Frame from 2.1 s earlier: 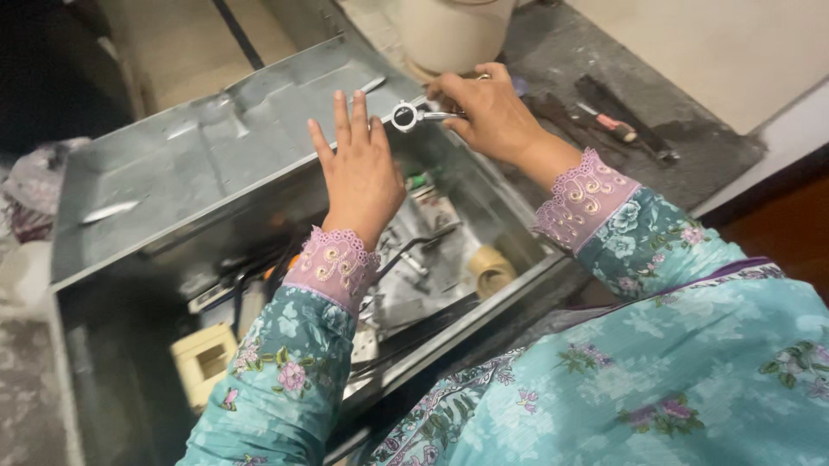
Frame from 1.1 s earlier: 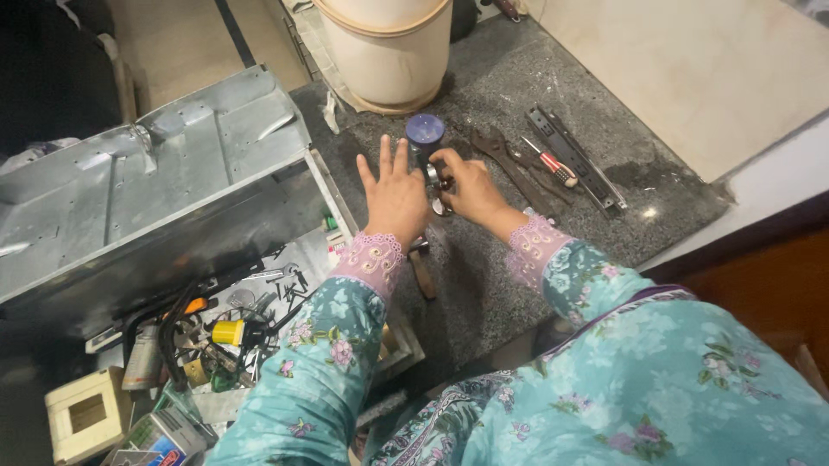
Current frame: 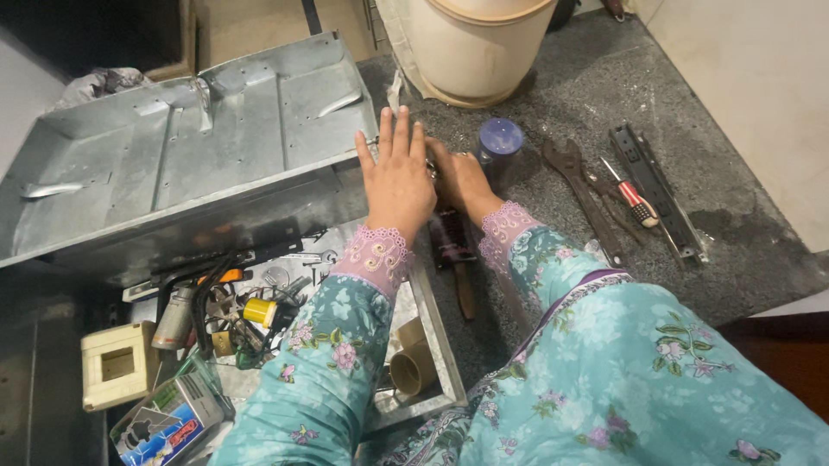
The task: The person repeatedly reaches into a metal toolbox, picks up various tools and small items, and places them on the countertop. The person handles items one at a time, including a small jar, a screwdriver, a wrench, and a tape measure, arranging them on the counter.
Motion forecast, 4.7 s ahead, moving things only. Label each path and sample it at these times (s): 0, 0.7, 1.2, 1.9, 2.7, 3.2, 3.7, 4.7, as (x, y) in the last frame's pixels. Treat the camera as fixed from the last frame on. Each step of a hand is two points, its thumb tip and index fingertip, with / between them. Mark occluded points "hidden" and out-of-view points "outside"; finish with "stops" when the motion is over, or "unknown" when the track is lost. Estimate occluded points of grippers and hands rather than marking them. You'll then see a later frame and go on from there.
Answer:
chrome metal fitting: (430, 170) (422, 191) stops
dark L-shaped hex key: (346, 290) (346, 290) (346, 290) (346, 290) (317, 305) (269, 275) (283, 254) (471, 241)
left hand: (422, 171)/(414, 124) (389, 179)/(378, 128) (327, 211)/(318, 164) (197, 288)/(182, 245) (175, 303)/(165, 269) (223, 302)/(218, 274) (236, 304)/(243, 291) (476, 226)/(474, 210)
right hand: (433, 181)/(431, 136) (416, 181)/(409, 122) (367, 199)/(354, 131) (288, 306)/(244, 260) (305, 311)/(282, 295) (247, 291)/(218, 259) (257, 262)/(235, 217) (463, 207)/(505, 142)

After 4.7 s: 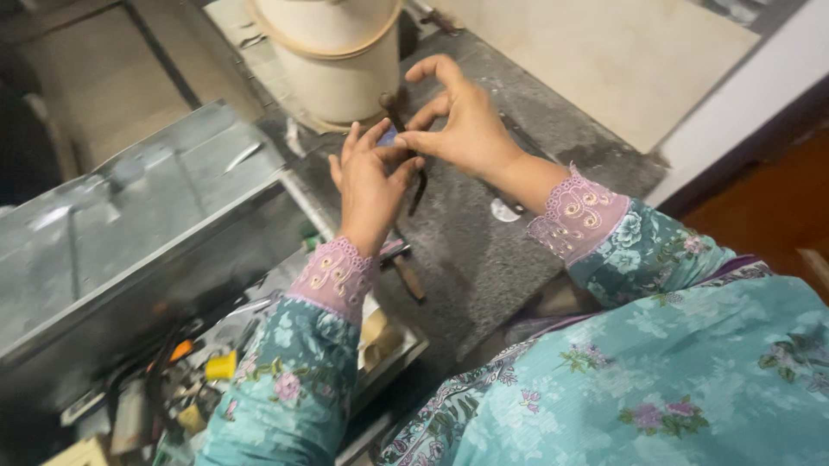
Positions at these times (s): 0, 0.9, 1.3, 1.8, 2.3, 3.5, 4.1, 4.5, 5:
dark L-shaped hex key: (420, 185) (518, 172) (513, 177) (518, 167) stops
yellow capacitor with black wire: (222, 366) (222, 366) (222, 366) (222, 366) (222, 366) (222, 366) (222, 366) (250, 353) (207, 290)
left hand: (419, 167)/(413, 157) (505, 167)/(511, 142) (505, 174)/(498, 144) (498, 167)/(482, 129) (467, 143)/(454, 91) (186, 346)/(124, 292) (154, 378)/(103, 331) (167, 379)/(142, 340) (202, 335)/(198, 337)
right hand: (406, 142)/(418, 81) (527, 135)/(526, 101) (512, 146)/(509, 112) (508, 135)/(510, 103) (474, 139)/(468, 78) (247, 321)/(183, 269) (263, 367)/(221, 333) (260, 361)/(233, 325) (212, 313)/(192, 262)

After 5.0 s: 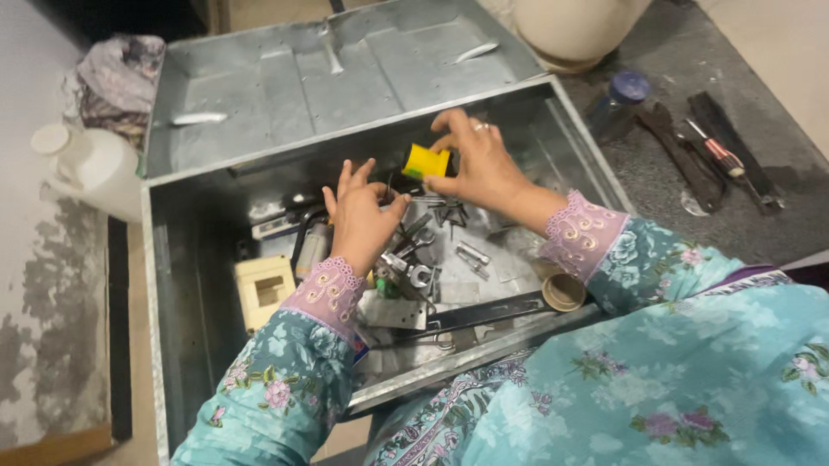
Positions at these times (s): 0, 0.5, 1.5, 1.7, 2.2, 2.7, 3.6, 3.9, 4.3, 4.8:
yellow capacitor with black wire: (426, 163) (577, 82) (754, 108) (693, 147) (614, 187) (609, 213) stops
left hand: (409, 202)/(397, 203) (520, 154)/(509, 149) (732, 143)/(719, 131) (664, 171)/(639, 153) (624, 159)/(622, 133) (638, 149)/(649, 109) (610, 152)/(632, 89) (536, 164)/(556, 101) (454, 185)/(463, 126) (398, 190)/(398, 131)
right hand: (431, 184)/(440, 129) (566, 98)/(625, 43) (726, 127)/(789, 94) (673, 163)/(720, 132) (606, 201)/(633, 172) (605, 213)/(635, 171) (637, 152)/(703, 72) (584, 165)/(631, 79) (513, 187)/(525, 108) (460, 205)/(451, 150)

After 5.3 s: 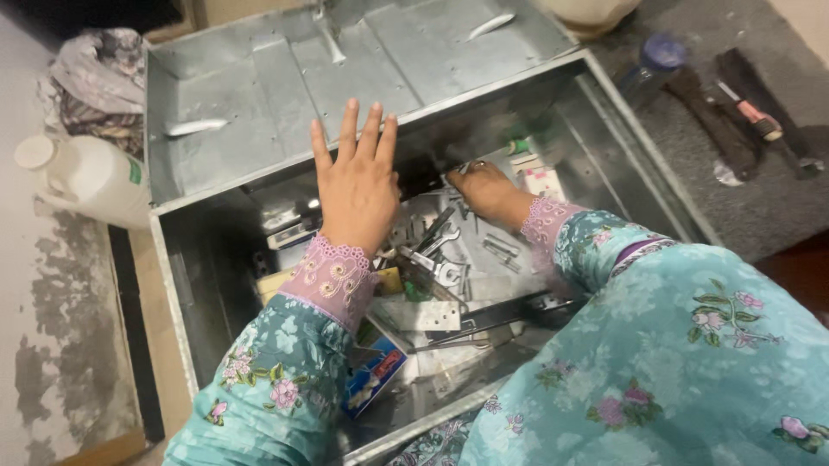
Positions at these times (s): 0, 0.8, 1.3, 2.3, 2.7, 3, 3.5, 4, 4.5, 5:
small silver wrench: (447, 192) (457, 202) (534, 159) (793, 111) (729, 141) (707, 145) (707, 133) (703, 142) stops
left hand: (387, 173)/(389, 117) (398, 173)/(405, 116) (477, 161)/(499, 97) (770, 143)/(792, 69) (757, 137)/(772, 74) (765, 115)/(778, 62) (745, 113)/(763, 68) (753, 113)/(792, 42) (622, 119)/(657, 39) (473, 177)/(473, 109)
right hand: (469, 190)/(452, 178) (489, 190)/(480, 180) (567, 171)/(582, 145) (792, 147)/outside (729, 167)/(752, 156) (711, 162)/(732, 152) (719, 151)/(740, 116) (717, 156)/(759, 78) (705, 109)/outside (527, 191)/(518, 107)

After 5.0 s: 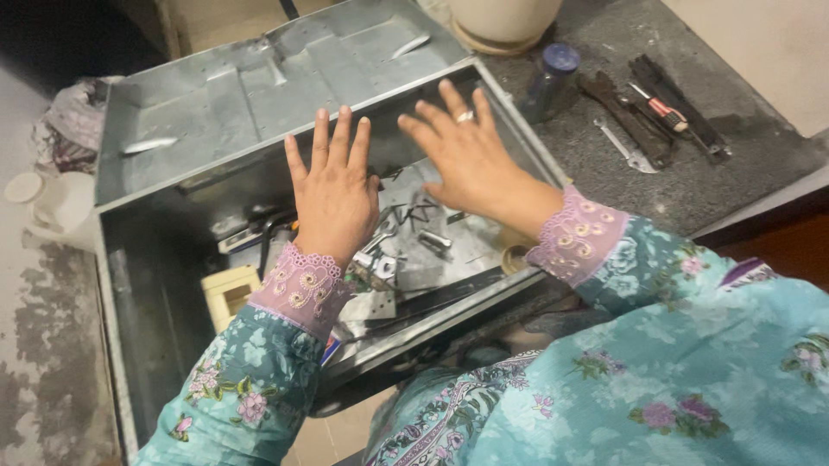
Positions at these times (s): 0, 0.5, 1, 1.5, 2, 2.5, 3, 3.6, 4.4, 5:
silver open-ended wrench: hidden (366, 243) (366, 243) (366, 251) (363, 226) (412, 168) (512, 124) (622, 112) (619, 133) (605, 143)
left hand: (374, 181)/(362, 121) (320, 212)/(305, 159) (306, 220)/(286, 167) (312, 223)/(294, 173) (324, 220)/(304, 167) (386, 196)/(381, 178) (471, 131)/(466, 141) (590, 103)/(578, 110) (609, 107)/(600, 110) (607, 101)/(601, 100)
right hand: (427, 191)/(404, 118) (392, 231)/(356, 207) (382, 242)/(370, 239) (383, 243)/(373, 238) (410, 212)/(392, 206) (447, 147)/(440, 143) (549, 126)/(549, 100) (652, 117)/(664, 99) (648, 135)/(649, 126) (613, 160)/(637, 125)

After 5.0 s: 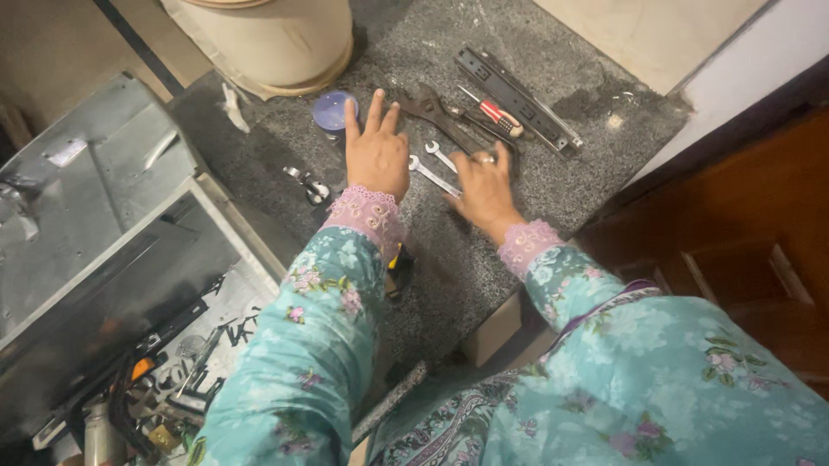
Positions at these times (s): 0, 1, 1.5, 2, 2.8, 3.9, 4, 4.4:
silver open-ended wrench: (435, 177) (429, 195) stops
large silver wrench: (207, 401) (207, 401) (207, 401) (207, 401) (194, 396) (122, 376) (131, 369) (183, 332)
left hand: (400, 150)/(399, 145) (124, 334)/(92, 284) (4, 450)/outside outside outside (132, 399)/(120, 381) (125, 393)/(114, 380) (105, 360)/(111, 360)
right hand: (447, 197)/(454, 156) (161, 283)/(96, 247) (70, 416)/outside (189, 432)/(146, 392) (221, 422)/(192, 387) (67, 462)/outside (83, 453)/outside (201, 385)/(120, 357)

